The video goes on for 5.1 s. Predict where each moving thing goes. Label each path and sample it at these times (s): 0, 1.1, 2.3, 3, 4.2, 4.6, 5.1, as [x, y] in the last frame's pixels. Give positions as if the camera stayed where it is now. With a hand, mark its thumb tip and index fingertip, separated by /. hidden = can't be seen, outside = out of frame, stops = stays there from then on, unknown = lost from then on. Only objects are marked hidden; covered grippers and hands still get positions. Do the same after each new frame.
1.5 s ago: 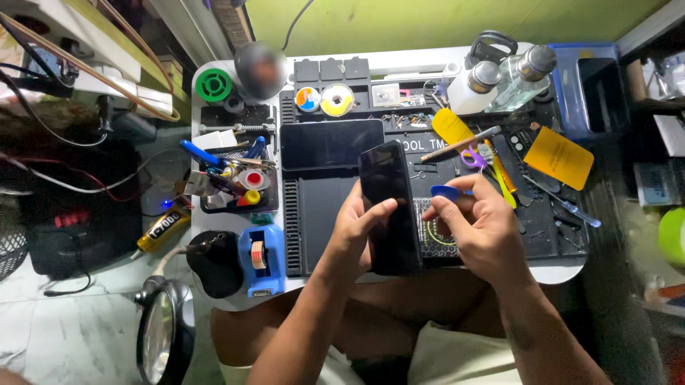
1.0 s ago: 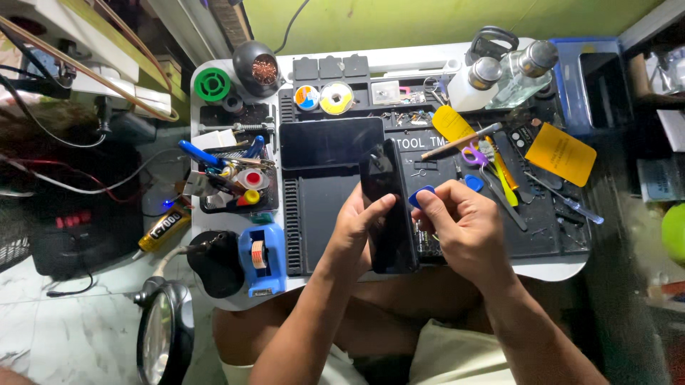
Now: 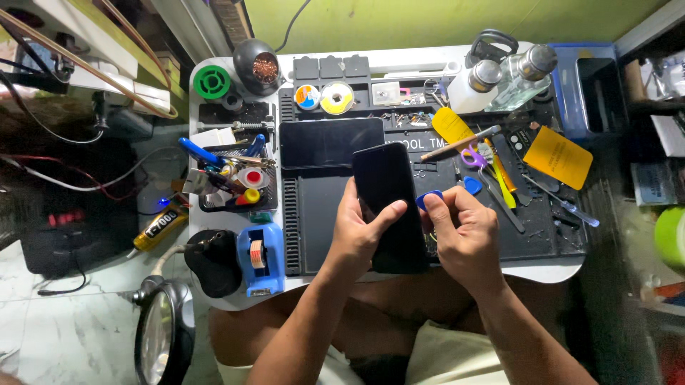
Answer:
black smartphone with cracked screen: [390, 207] [396, 215] [406, 220] [407, 223] [413, 216] [407, 184] [388, 180]
blue plastic pry pick: [429, 199] [430, 191] [436, 158] hidden hidden [455, 150] [439, 216]
black printed flat box: [424, 231] hidden hidden [438, 233] [443, 246] [440, 237] [440, 237]
left hand: [408, 202]/[388, 180] [423, 217]/[385, 193] [438, 227]/[398, 199] [435, 227]/[395, 201] [438, 232]/[413, 185] [375, 186]/[383, 159] [413, 189]/[394, 169]
right hand: [430, 196]/[424, 221] [433, 188]/[427, 204] [439, 158]/[435, 174] [426, 150]/[435, 170] [413, 111]/[415, 138] [441, 136]/[442, 150] [442, 202]/[441, 218]

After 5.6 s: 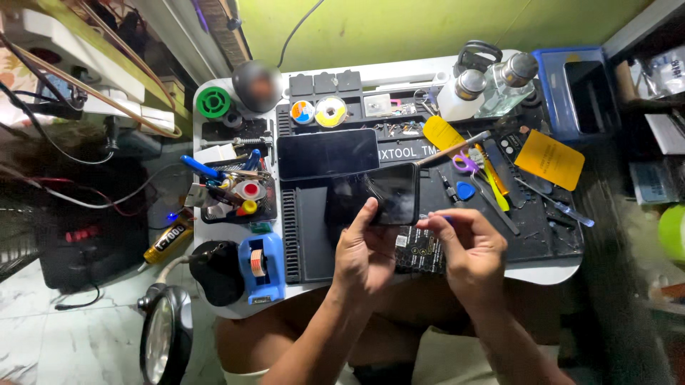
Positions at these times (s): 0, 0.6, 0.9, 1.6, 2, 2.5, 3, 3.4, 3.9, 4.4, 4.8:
black smartphone with cracked screen: [372, 197] [376, 199] [377, 199] [353, 213] [365, 221] [375, 215] [378, 209] [372, 209] [362, 209] [357, 218] [346, 206]
blue plastic pry pick: [424, 219] [436, 207] [440, 208] [422, 220] [427, 217] [432, 214] [437, 211] [443, 210] [437, 208] [436, 205] [450, 198]
left hand: [379, 200]/[382, 199] [375, 199]/[383, 197] [380, 201]/[386, 197] [394, 208]/[392, 208] [404, 212]/[401, 211] [417, 220]/[403, 216] [402, 202]/[402, 212] [408, 200]/[401, 200] [401, 205]/[394, 201] [405, 216]/[388, 206] [382, 204]/[371, 198]
right hand: [432, 217]/[435, 213] [442, 199]/[437, 195] [444, 200]/[439, 211] [427, 211]/[424, 226] [434, 195]/[431, 211] [428, 184]/[428, 205] [439, 212]/[435, 210] [440, 208]/[434, 219] [439, 204]/[428, 220] [440, 214]/[427, 227] [497, 175]/[500, 190]

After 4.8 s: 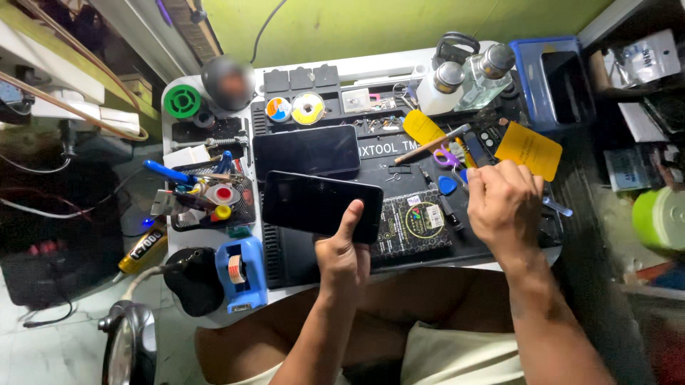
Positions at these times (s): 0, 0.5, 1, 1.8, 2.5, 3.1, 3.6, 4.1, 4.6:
blue plastic pry pick: [426, 194] [444, 184] [461, 174] stops
blue plastic pry pick: [446, 185] [449, 182] [406, 200] [382, 202] [387, 209] [392, 203] [393, 188] stops
left hand: [359, 203]/[348, 197] [357, 202]/[348, 196] [357, 203]/[348, 199] [351, 199]/[348, 196] [356, 206]/[345, 197] [364, 205]/[345, 194] [366, 214]/[354, 206] [373, 211]/[351, 198] [374, 209]/[358, 199]
right hand: [473, 169]/[477, 183] [452, 192]/[452, 172] [403, 203]/[400, 201] [380, 203]/[377, 207] [387, 207]/[383, 222] [390, 202]/[385, 214] [388, 187]/[386, 203] [392, 190]/[389, 203] [393, 185]/[390, 199]

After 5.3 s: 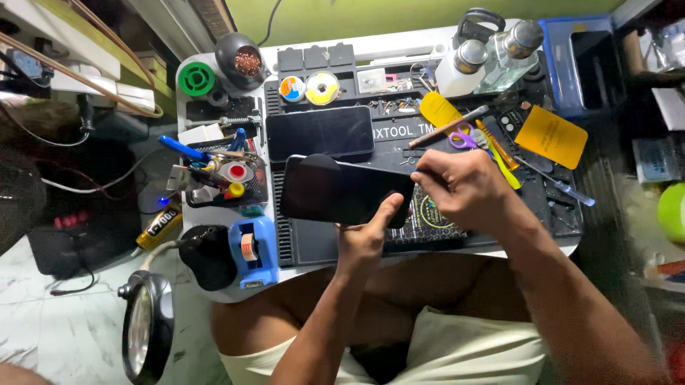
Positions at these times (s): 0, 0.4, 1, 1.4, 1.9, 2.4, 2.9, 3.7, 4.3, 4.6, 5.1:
black smartphone with cracked screen: [348, 192] [361, 186] [350, 178] [359, 167] [378, 182] [385, 191] [386, 189] [388, 213] [389, 218] [391, 228] [386, 234]
blue plastic pry pick: hidden hidden [410, 173] [415, 186] [421, 180] [412, 142] [426, 139] [412, 157] [407, 152] [403, 151] [395, 161]
black printed flat box: [415, 214] [415, 214] [415, 214] [415, 214] [387, 216] [386, 220] [386, 220] [380, 211] stops
left hand: [407, 200]/[389, 190] [418, 203]/[387, 185] [399, 201]/[397, 174] [403, 196]/[383, 189] [414, 195]/[390, 188] [427, 211]/[400, 198] [420, 216]/[386, 180] [395, 178]/[362, 152] [397, 188]/[365, 160] [406, 204]/[377, 172] [409, 213]/[386, 157]
right hand: [420, 170]/[419, 181] [413, 176]/[412, 184] [412, 178]/[404, 180] [416, 180]/[406, 195] [425, 181]/[422, 206] [418, 143]/[421, 170] [429, 140]/[422, 166] [413, 159]/[410, 184] [407, 154]/[409, 182] [406, 149]/[419, 175] [402, 161]/[403, 177]

